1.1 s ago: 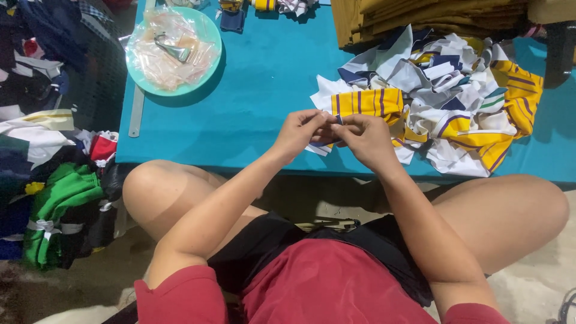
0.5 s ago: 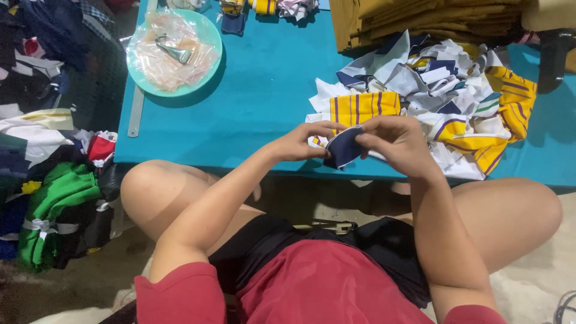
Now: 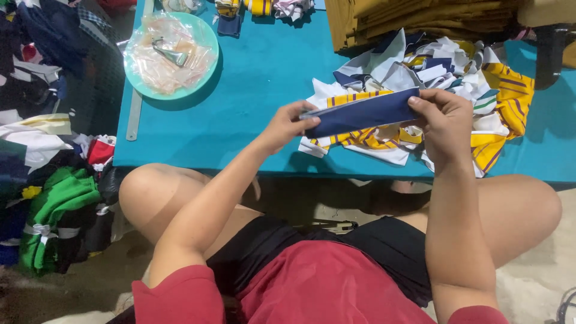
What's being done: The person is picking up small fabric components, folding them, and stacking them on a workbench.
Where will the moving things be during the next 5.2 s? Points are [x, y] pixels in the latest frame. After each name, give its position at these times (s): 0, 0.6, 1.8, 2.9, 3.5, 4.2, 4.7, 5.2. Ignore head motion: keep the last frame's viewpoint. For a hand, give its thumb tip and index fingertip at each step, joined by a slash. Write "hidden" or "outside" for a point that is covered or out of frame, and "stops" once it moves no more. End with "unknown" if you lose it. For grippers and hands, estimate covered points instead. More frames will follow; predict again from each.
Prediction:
navy blue fabric strip: [362, 112] [337, 112] [321, 137] [331, 127] [327, 133] [328, 132] [326, 135] [327, 131]
left hand: [319, 119]/[318, 113] [292, 104]/[293, 98] [315, 118]/[321, 114] [316, 129]/[316, 122] [321, 133]/[319, 115] [313, 122]/[323, 113] [324, 138]/[326, 118] [321, 141]/[322, 114]
right hand: [411, 96]/[409, 94] [382, 108]/[382, 105] [320, 133]/[322, 131] [350, 124]/[349, 119] [331, 132]/[335, 127] [328, 132]/[333, 130] stops

